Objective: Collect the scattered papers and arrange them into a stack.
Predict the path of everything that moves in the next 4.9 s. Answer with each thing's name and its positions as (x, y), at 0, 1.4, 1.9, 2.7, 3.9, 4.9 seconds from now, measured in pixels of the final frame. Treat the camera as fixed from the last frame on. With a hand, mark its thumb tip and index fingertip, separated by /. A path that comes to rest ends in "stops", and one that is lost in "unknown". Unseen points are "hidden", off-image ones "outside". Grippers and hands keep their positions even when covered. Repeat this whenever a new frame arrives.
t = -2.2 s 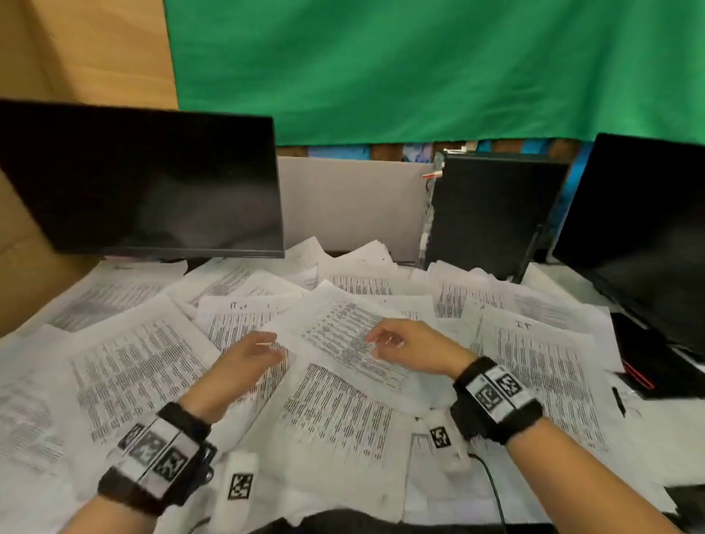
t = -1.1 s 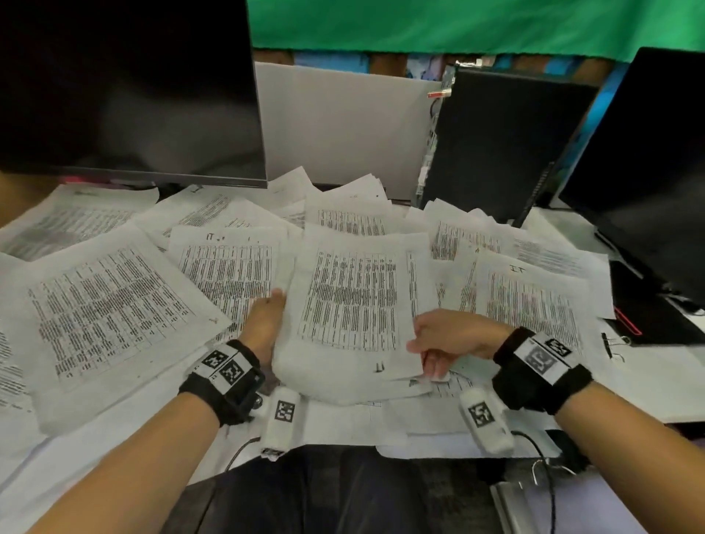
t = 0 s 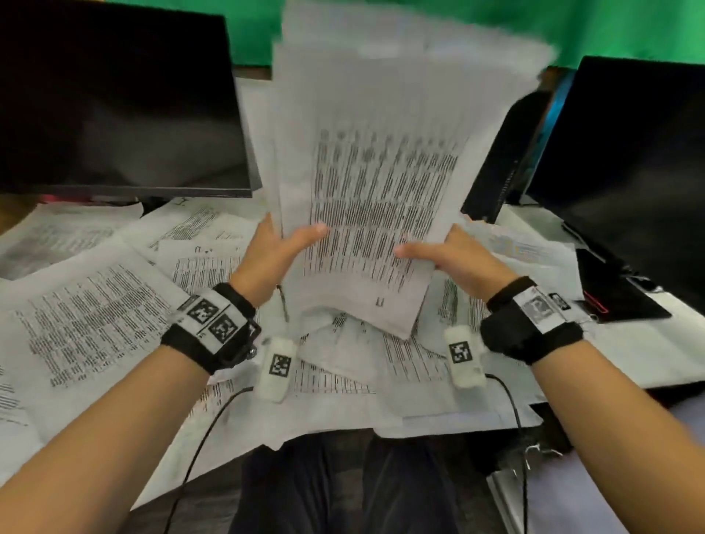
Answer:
stack of printed papers: (380, 182) (372, 322) (359, 317) (377, 300) (339, 265) (369, 294)
bunch of printed sheets: (449, 242) (449, 242) (449, 242) hidden (449, 256) (478, 149)
left hand: (326, 225)/(322, 203) (308, 290)/(329, 304) (317, 318)/(328, 314) (332, 327)/(332, 318) (315, 309)/(319, 299) (331, 306)/(336, 305)
right hand: (394, 251)/(393, 221) (392, 327)/(360, 315) (381, 261)/(370, 265) (526, 254)/(524, 256) (484, 283)/(487, 282) (535, 198)/(527, 197)

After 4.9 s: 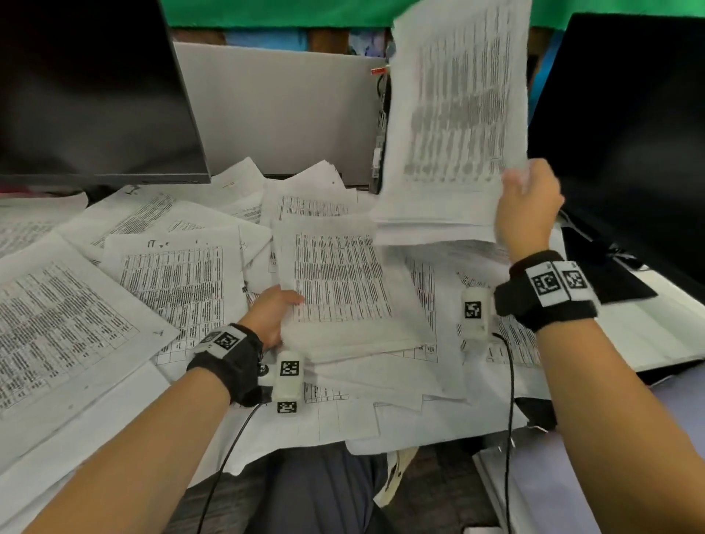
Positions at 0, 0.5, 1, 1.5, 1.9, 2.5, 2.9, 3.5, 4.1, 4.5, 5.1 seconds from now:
stack of printed papers: (344, 286) (355, 273) (378, 136) (370, 165) (341, 208) (344, 275) (338, 295) (327, 295) (325, 283) (329, 280) (327, 297)
printed sheet marked Admin: (523, 277) (523, 277) (523, 277) (523, 277) (523, 277) (523, 277) (523, 277) (523, 277) (523, 277) (484, 243) (301, 310)
left hand: (301, 302)/(308, 299) (308, 286)/(307, 278) (302, 165)/(270, 125) (314, 113)/(305, 75) (285, 236)/(276, 242) (293, 282)/(305, 306) (294, 310)/(299, 312) (275, 302)/(288, 306) (295, 321)/(295, 307) (301, 322)/(294, 313) (278, 309)/(292, 309)
right hand: (520, 176)/(512, 174) (405, 296)/(404, 288) (412, 170)/(419, 146) (402, 147)/(419, 117) (382, 252)/(380, 246) (369, 310)/(368, 306) (418, 308)/(441, 300) (429, 228)/(425, 222) (371, 263)/(377, 267) (454, 241)/(452, 243) (379, 296)/(370, 294)

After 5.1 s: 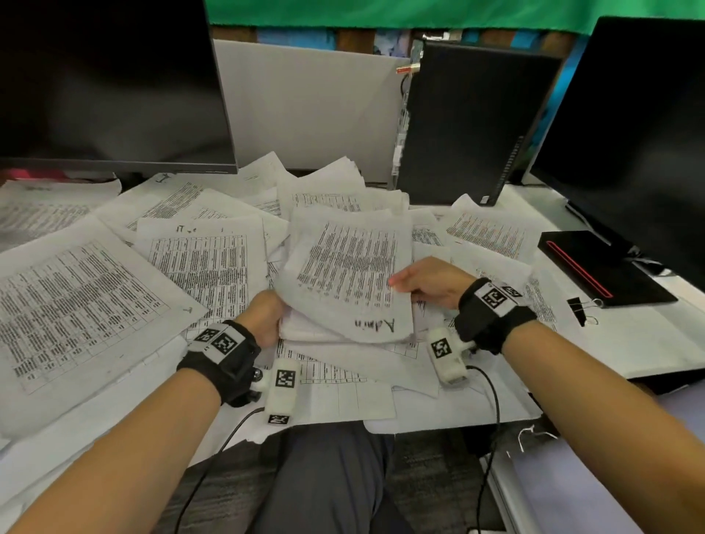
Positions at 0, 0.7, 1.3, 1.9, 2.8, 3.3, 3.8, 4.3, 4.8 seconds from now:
stack of printed papers: (347, 286) (348, 272) (337, 254) (345, 270) (344, 277) (335, 287) (353, 254) (398, 120) (377, 204)
printed sheet marked Admin: (347, 270) (343, 275) (334, 259) (360, 275) (353, 300) hidden hidden hidden hidden
left hand: (300, 295)/(312, 296) (302, 269)/(299, 289) (312, 294)/(285, 292) (307, 292)/(305, 290) (293, 282)/(306, 294) (299, 296)/(303, 292) (309, 286)/(310, 271) (331, 142)/(312, 119) (348, 154)/(328, 143)
right hand: (397, 288)/(388, 285) (393, 283)/(403, 257) (425, 278)/(427, 277) (433, 274)/(454, 270) (440, 230)/(442, 235) (449, 217)/(445, 228) (391, 242)/(413, 250) (428, 160)/(430, 128) (412, 176)/(425, 144)

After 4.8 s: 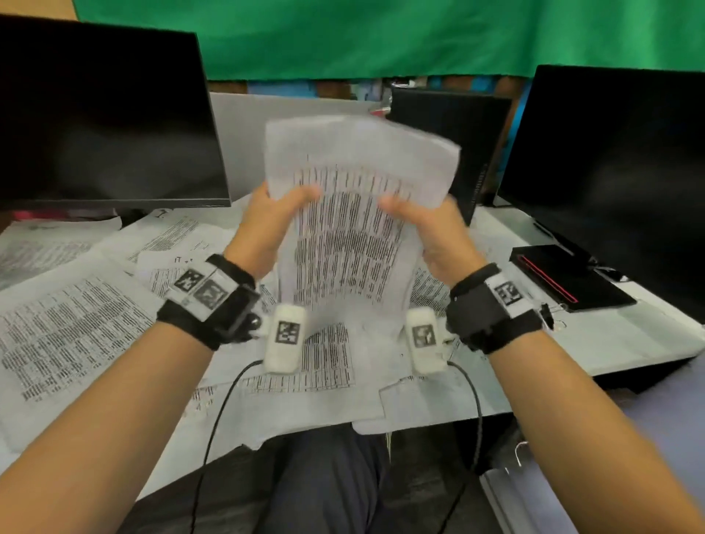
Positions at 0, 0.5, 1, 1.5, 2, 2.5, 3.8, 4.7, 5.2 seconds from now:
stack of printed papers: (352, 226) (340, 279) (340, 299) (336, 301) (335, 300) (336, 298) (327, 298) (339, 297) (340, 298)
printed sheet marked IT: hidden (454, 293) (436, 290) (417, 191) (341, 289) (336, 292) hidden hidden hidden
printed sheet marked IT: (451, 245) (451, 245) (451, 245) (451, 245) (451, 245) (451, 245) (324, 289) (336, 293) (340, 293)
bunch of printed sheets: hidden hidden hidden hidden (491, 320) (491, 320) (491, 320) (430, 308) (449, 314)
left hand: (325, 185)/(309, 177) (322, 297)/(308, 285) (302, 304)/(295, 315) (289, 297)/(292, 314) (281, 293)/(291, 312) (289, 291)/(300, 312) (287, 293)/(307, 310) (301, 317)/(300, 314) (300, 316)/(299, 315)
right hand: (380, 201)/(389, 175) (362, 303)/(363, 288) (427, 316)/(453, 306) (423, 240)/(418, 245) (371, 296)/(378, 294) (355, 301)/(374, 297) (347, 340)/(326, 332) (435, 306)/(449, 303) (472, 308)/(508, 290)

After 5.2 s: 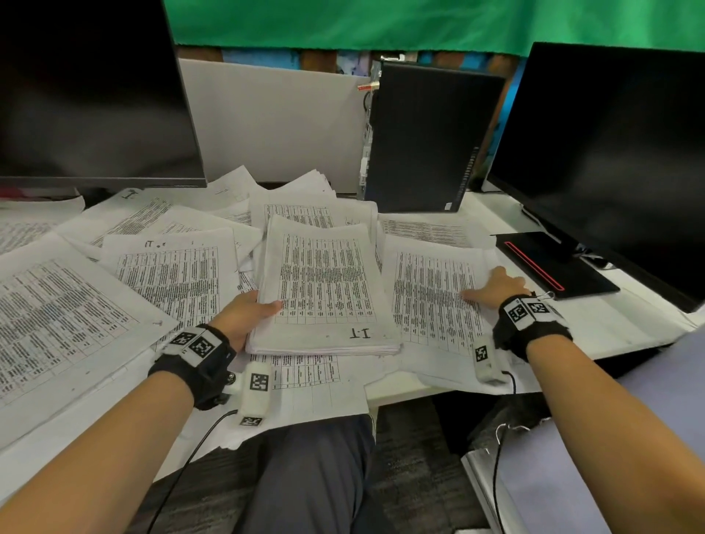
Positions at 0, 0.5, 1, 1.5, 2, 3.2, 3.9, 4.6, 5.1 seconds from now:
bunch of printed sheets: (438, 303) (442, 216) (418, 140) (345, 239) hidden hidden hidden hidden hidden
printed sheet: (435, 231) (435, 231) (435, 231) (435, 231) hidden (435, 234) (445, 262) (426, 128) (325, 275)
left hand: (282, 305)/(282, 303) (284, 305)/(285, 302) (274, 292)/(280, 304) (289, 297)/(289, 301) (279, 299)/(280, 302) (288, 299)/(283, 302) (287, 300)/(282, 302) (275, 290)/(275, 304) (264, 273)/(286, 295)
right hand: (460, 296)/(496, 278) (492, 208)/(495, 208) (474, 168)/(478, 166) (393, 228)/(383, 231) (441, 213)/(442, 223) (423, 247)/(425, 249) (477, 266)/(482, 269) (464, 159)/(458, 166) (371, 278)/(378, 277)

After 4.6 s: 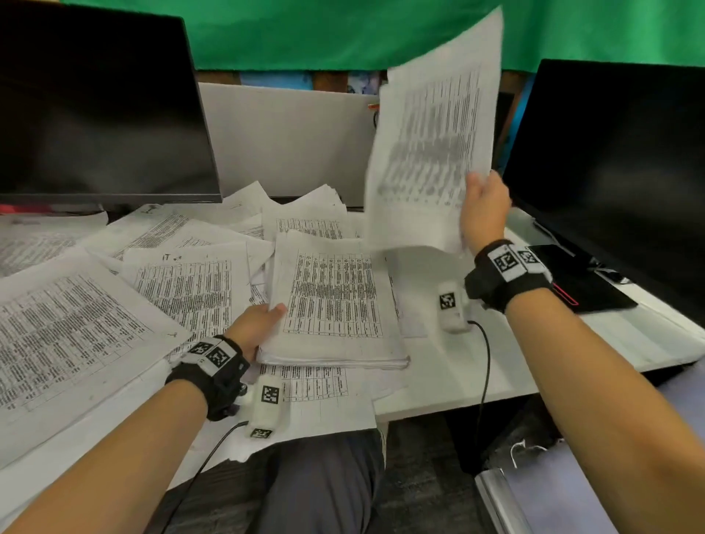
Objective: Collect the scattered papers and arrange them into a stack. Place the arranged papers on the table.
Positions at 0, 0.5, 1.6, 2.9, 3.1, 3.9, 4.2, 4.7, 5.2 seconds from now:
stack of printed papers: (334, 299) (337, 297) (357, 182) (345, 192) (348, 222) (355, 286) stops
printed sheet: (432, 149) (338, 289) hidden hidden hidden hidden hidden hidden hidden
left hand: (286, 303)/(285, 317) (275, 286)/(296, 308) (273, 207)/(277, 184) (259, 177)/(250, 168) (279, 230)/(273, 200) (298, 300)/(301, 301) (290, 325)/(290, 295) (325, 339)/(327, 324) (308, 298)/(308, 285)
right hand: (472, 175)/(466, 182) (380, 291)/(387, 290) (389, 209)/(372, 203) (375, 199)/(387, 185) (370, 248)/(380, 234) (378, 301)/(378, 304) (384, 313)/(383, 318) stops

